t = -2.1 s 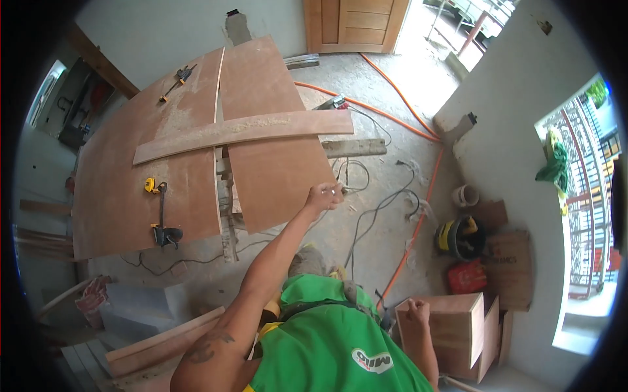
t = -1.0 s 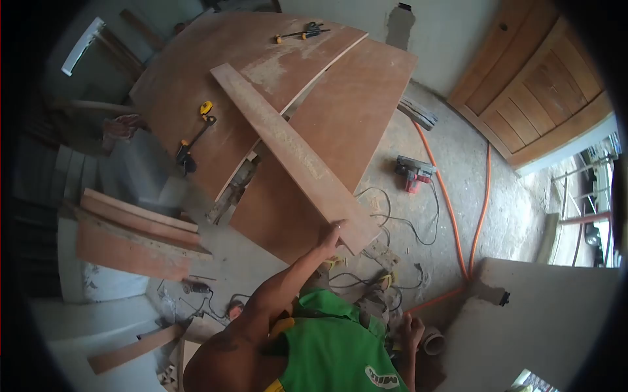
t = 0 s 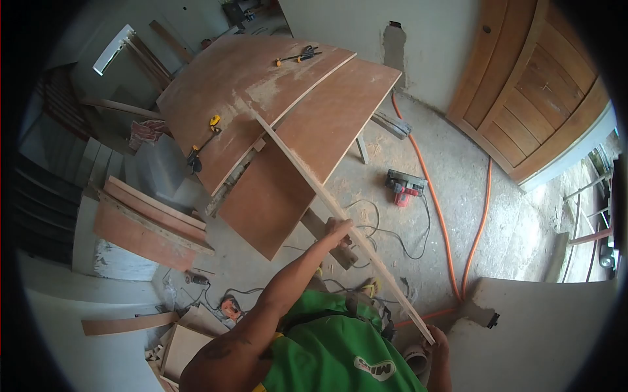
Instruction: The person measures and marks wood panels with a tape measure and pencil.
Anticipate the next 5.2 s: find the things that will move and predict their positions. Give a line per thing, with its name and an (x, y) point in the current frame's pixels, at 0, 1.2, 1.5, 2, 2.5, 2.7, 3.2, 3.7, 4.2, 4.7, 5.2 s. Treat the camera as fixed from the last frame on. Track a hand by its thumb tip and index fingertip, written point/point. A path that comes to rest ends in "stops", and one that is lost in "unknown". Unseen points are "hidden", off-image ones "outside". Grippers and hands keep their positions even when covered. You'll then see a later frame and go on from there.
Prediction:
long narrow plywood strip: (329, 203) (257, 138) (249, 130) stops
wide rectangular plywood panel: (312, 145) (312, 145) (312, 145) (312, 145) (313, 158) (319, 163) (319, 166) (315, 169) (314, 181) (310, 174) (308, 165)
left hand: (352, 221)/(349, 228) (270, 200)/(271, 205) (295, 260)/(294, 262) (295, 270)/(290, 277) (258, 245)/(262, 258) (256, 238)/(267, 251) (238, 241)/(247, 257) (237, 242)/(245, 257) (235, 250)/(245, 266) (236, 256)/(233, 267) (279, 236)/(258, 225)
right hand: (430, 325)/(425, 328) (295, 181)/(301, 183) (283, 164)/(289, 161) (429, 241)/(427, 246) (357, 158)/(359, 167) (346, 143)/(344, 154) (335, 160)/(335, 173) (332, 160)/(330, 169) (324, 170)/(326, 180) (367, 245)/(374, 250) (396, 273)/(399, 280)

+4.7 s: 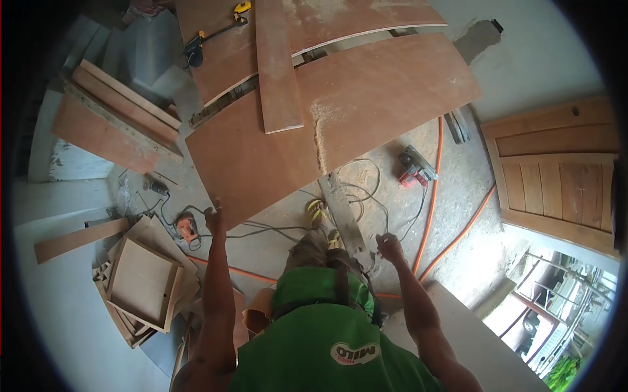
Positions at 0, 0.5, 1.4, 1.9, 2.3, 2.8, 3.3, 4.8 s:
long narrow plywood strip: (274, 49) (274, 49) (274, 40) (362, 65) (378, 68) (386, 81) (382, 85) (351, 77)
left hand: (219, 198)/(210, 207) (289, 198)/(266, 175) (307, 108)/(268, 88) (400, 150)/(363, 126) (395, 161)/(376, 161) (352, 151)/(349, 148) (357, 165)/(353, 162) (208, 197)/(202, 213)
right hand: (377, 235)/(380, 242) (391, 273)/(390, 279) (398, 239)/(399, 243) (411, 130)/(402, 131) (417, 139)/(420, 144) (419, 162)/(429, 158) (421, 172)/(432, 168) (397, 127)/(398, 130)

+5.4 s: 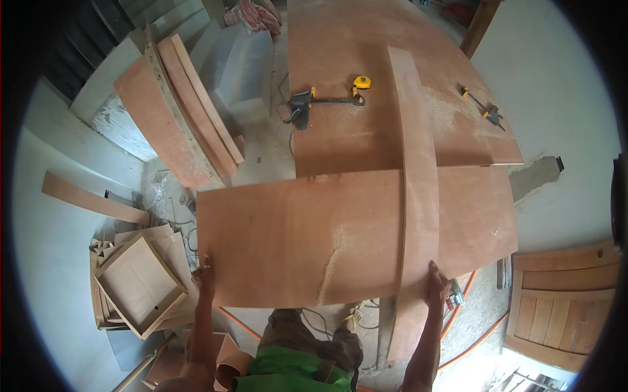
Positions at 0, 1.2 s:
long narrow plywood strip: (421, 191) (357, 128)
wide rectangular plywood panel: (365, 237) (327, 182)
left hand: (208, 254)/(209, 275) (193, 208)/(192, 227)
right hand: (434, 263)/(430, 269) (379, 192)/(390, 203)

